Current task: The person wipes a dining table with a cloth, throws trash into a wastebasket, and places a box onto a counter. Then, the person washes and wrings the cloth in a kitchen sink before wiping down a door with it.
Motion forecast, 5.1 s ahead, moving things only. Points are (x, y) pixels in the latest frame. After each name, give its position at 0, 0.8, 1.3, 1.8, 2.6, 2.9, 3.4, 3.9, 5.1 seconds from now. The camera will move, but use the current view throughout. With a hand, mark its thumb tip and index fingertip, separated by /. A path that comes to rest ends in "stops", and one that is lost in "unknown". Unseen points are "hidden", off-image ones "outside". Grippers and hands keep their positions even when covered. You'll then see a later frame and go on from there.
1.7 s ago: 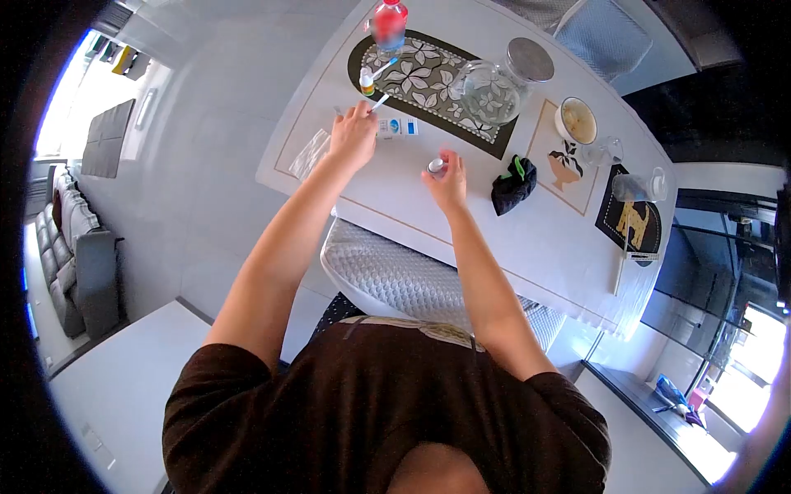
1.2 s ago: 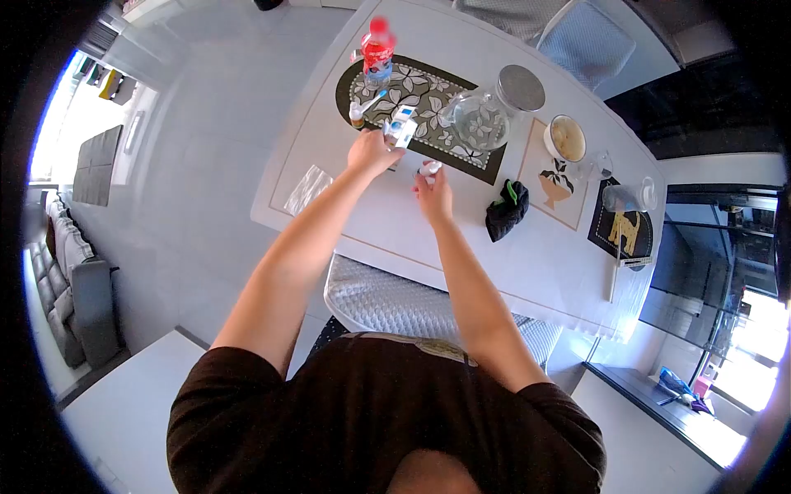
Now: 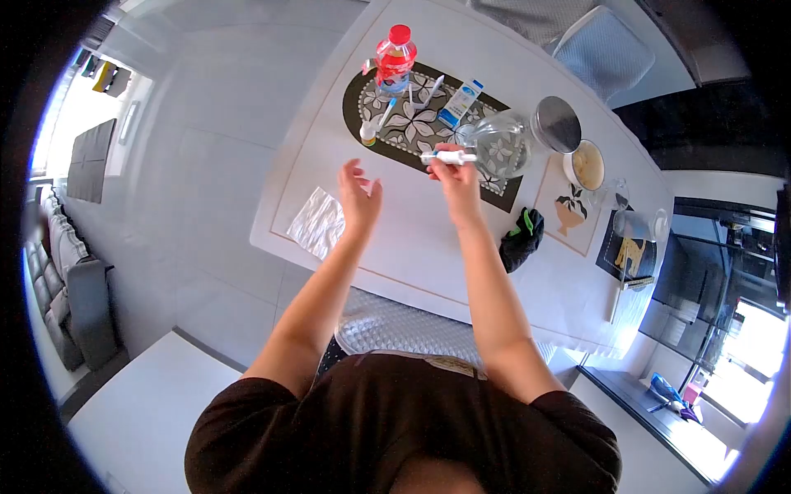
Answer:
black and green cloth: (522, 238) (522, 238) (522, 238) (522, 238) (522, 238) (522, 238) (522, 238) (522, 238) (382, 109)
dark spray bottle with white nozzle: (447, 157) (452, 91) stops
small yellow bottle with white cap: (368, 132) (413, 101) (437, 89) stops
water bottle with red cap and label: (394, 62) (394, 62) (394, 62) (393, 61) (339, 103) (364, 72) (457, 33) (464, 35) (464, 35)
left hand: (381, 184)/(364, 159) (416, 110)/(410, 99) (438, 96)/(428, 82) (410, 84)/(389, 65) (363, 122)/(340, 107) (382, 94)/(362, 74) (454, 57)/(442, 39) (414, 86)/(393, 64) (368, 241)/(339, 207)
right hand: (433, 161)/(439, 145) (436, 135)/(453, 111) (436, 181)/(441, 163) (436, 184)/(441, 165) (435, 184)/(440, 165) (433, 185)/(438, 166) (435, 183)/(440, 164) (437, 182)/(442, 164) (365, 123)/(381, 92)

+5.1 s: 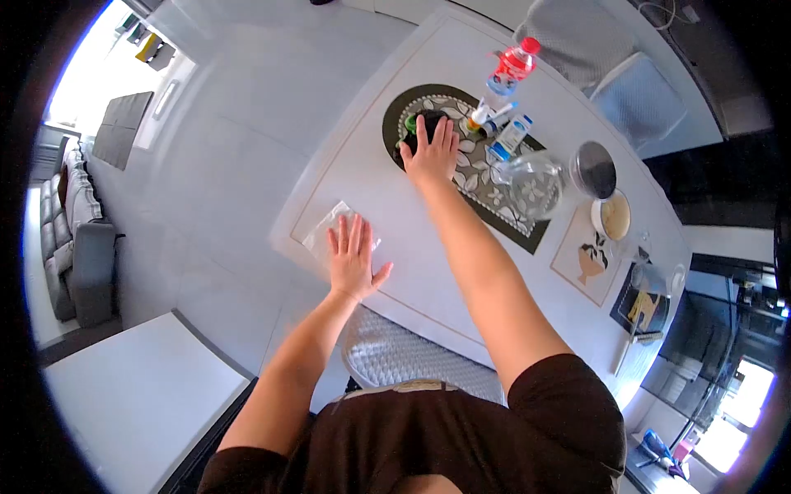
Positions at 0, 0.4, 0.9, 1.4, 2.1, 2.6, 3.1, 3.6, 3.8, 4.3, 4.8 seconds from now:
black and green cloth: (423, 132) (405, 68) (327, 165) (400, 152) (382, 116) (382, 117) (433, 203) (457, 223) (459, 226) (460, 222) (498, 241)
clear plastic bag: (337, 235) (337, 235) (337, 235) (337, 235) (337, 235) (337, 235) (340, 229) (413, 72) (421, 107) (437, 72) (437, 72)
left hand: (388, 264)/(364, 224) (384, 266)/(365, 224) (380, 260)/(356, 222) (379, 258)/(364, 223) (380, 261)/(365, 224) (380, 262)/(366, 224) (377, 249)/(366, 210) (431, 86)/(408, 49) (428, 81)/(408, 59) (445, 110)/(446, 99) (455, 280)/(460, 262)
right hand: (403, 143)/(424, 115) (386, 75)/(402, 52) (330, 190)/(318, 164) (387, 168)/(401, 138) (378, 122)/(386, 95) (379, 126)/(391, 99) (428, 219)/(437, 189) (454, 239)/(470, 217) (455, 238)/(470, 217) (453, 240)/(469, 214) (464, 244)/(481, 228)

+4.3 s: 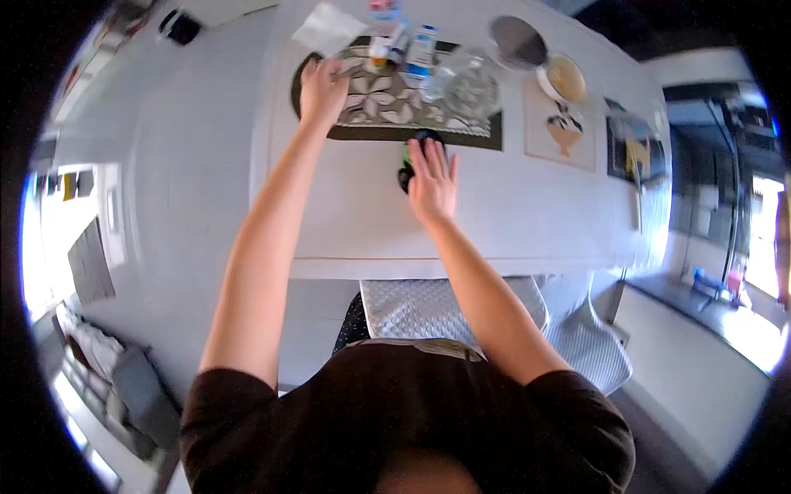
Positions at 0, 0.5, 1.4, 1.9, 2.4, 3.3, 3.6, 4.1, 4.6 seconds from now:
black and green cloth: (420, 158) (460, 156) (608, 231) (596, 220) (524, 215) (566, 249) (452, 244) (283, 225) (527, 207)
white paper scrap and swab: hidden hidden (517, 291) (519, 275) (499, 294) (440, 287) (326, 304) (229, 324) (235, 293)
left hand: (352, 61)/(348, 50) (442, 216)/(438, 197) (546, 241)/(539, 232) (532, 224)/(538, 223) (507, 237)/(519, 236) (434, 235)/(460, 230) (301, 254)/(328, 244) (199, 288)/(214, 278) (209, 254)/(227, 244)
right hand: (423, 178)/(426, 146) (436, 177)/(445, 154) (613, 232)/(617, 226) (590, 222)/(614, 208) (523, 226)/(525, 200) (552, 265)/(569, 233) (442, 269)/(442, 222) (281, 226)/(281, 212) (525, 197)/(548, 191)

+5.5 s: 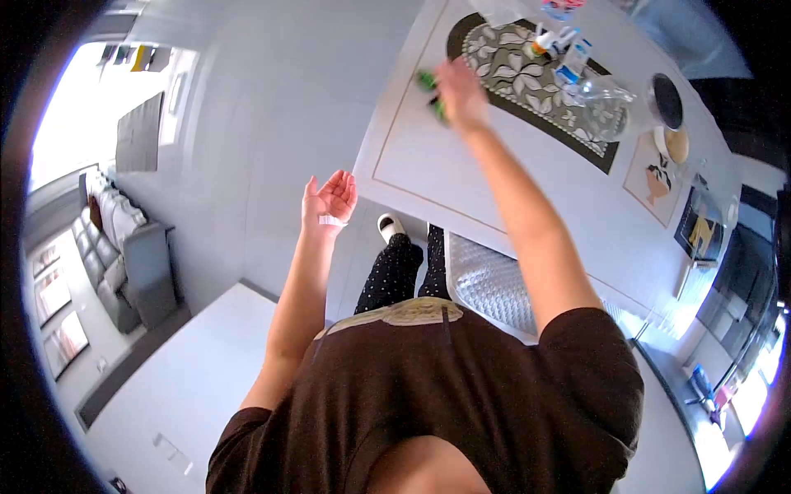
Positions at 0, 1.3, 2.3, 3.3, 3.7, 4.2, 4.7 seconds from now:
black and green cloth: (435, 95) (357, 164) (328, 327) (450, 490) (353, 437) (133, 215) (121, 54)
white paper scrap and swab: (331, 220) (320, 201) (305, 276) (465, 492) (361, 435) (124, 193) (118, 56)
left hand: (311, 179)/(337, 173) (337, 160)/(363, 181) (304, 217)/(353, 249) outside/(466, 490) (361, 436)/(369, 433) (124, 190)/(127, 194) (120, 52)/(121, 52)
right hand: (439, 86)/(440, 71) (347, 185)/(350, 166) (325, 309)/(337, 301) (465, 492)/(466, 489) (363, 441)/(366, 438) (121, 196)/(124, 193) (116, 55)/(118, 49)

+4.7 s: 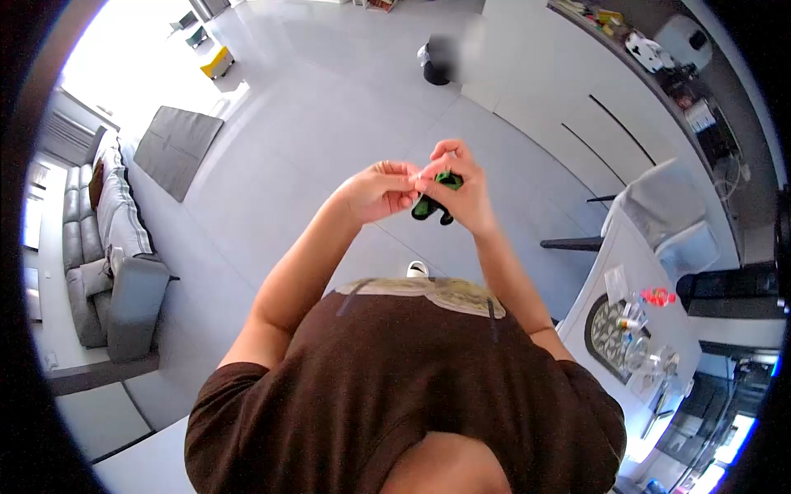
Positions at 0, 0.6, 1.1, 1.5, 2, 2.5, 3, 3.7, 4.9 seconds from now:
black and green cloth: (436, 198) (414, 16) outside outside outside outside (476, 1) (495, 106) (610, 338)
white paper scrap and swab: (414, 180) (409, 9) hidden hidden hidden hidden hidden hidden hidden
left hand: (414, 172)/(417, 175) (409, 9)/(414, 17) outside outside/(435, 0) (437, 17)/(438, 19) (443, 11)/(444, 15) (474, 10)/(476, 14) (538, 94)/(534, 103) (678, 317)/(672, 319)
right hand: (417, 179)/(425, 171) (413, 9)/(413, 7) outside outside outside outside (490, 3)/(484, 1) (501, 120)/(503, 112) (619, 336)/(617, 339)

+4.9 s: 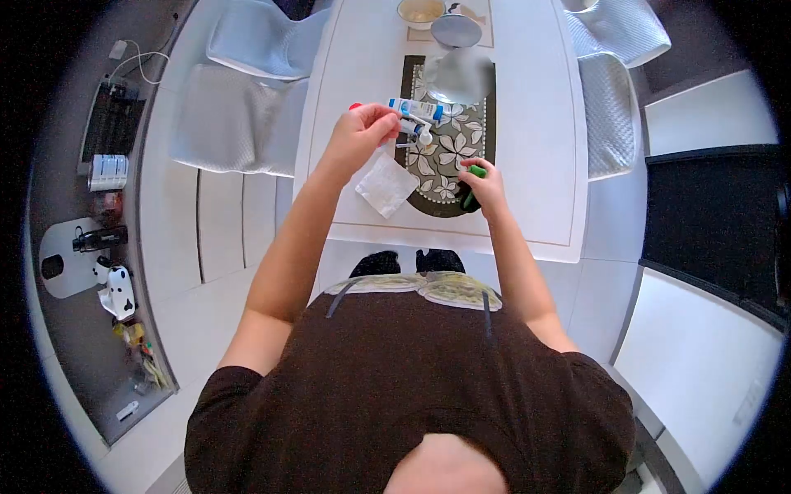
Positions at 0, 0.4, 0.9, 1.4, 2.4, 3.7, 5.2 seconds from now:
black and green cloth: (471, 186) (449, 138) (443, 129) (431, 129) (394, 186) (216, 343) (185, 323)
blue and white medicine box: (417, 110) (417, 110) (414, 104) (370, 73) (320, 192) (194, 360) (180, 343)
dark spray bottle with white nozzle: (412, 127) (412, 127) (425, 124) (410, 123) (351, 181) (197, 344) (175, 330)
left hand: (393, 114)/(400, 118) (350, 68)/(355, 71) (388, 106)/(404, 92) (352, 80)/(350, 81) (319, 199)/(319, 194) (202, 362)/(204, 355) (174, 337)/(169, 335)
right hand: (461, 172)/(463, 165) (439, 137)/(446, 133) (435, 130)/(438, 125) (423, 132)/(427, 125) (374, 183)/(375, 168) (207, 347)/(203, 340) (178, 332)/(163, 315)

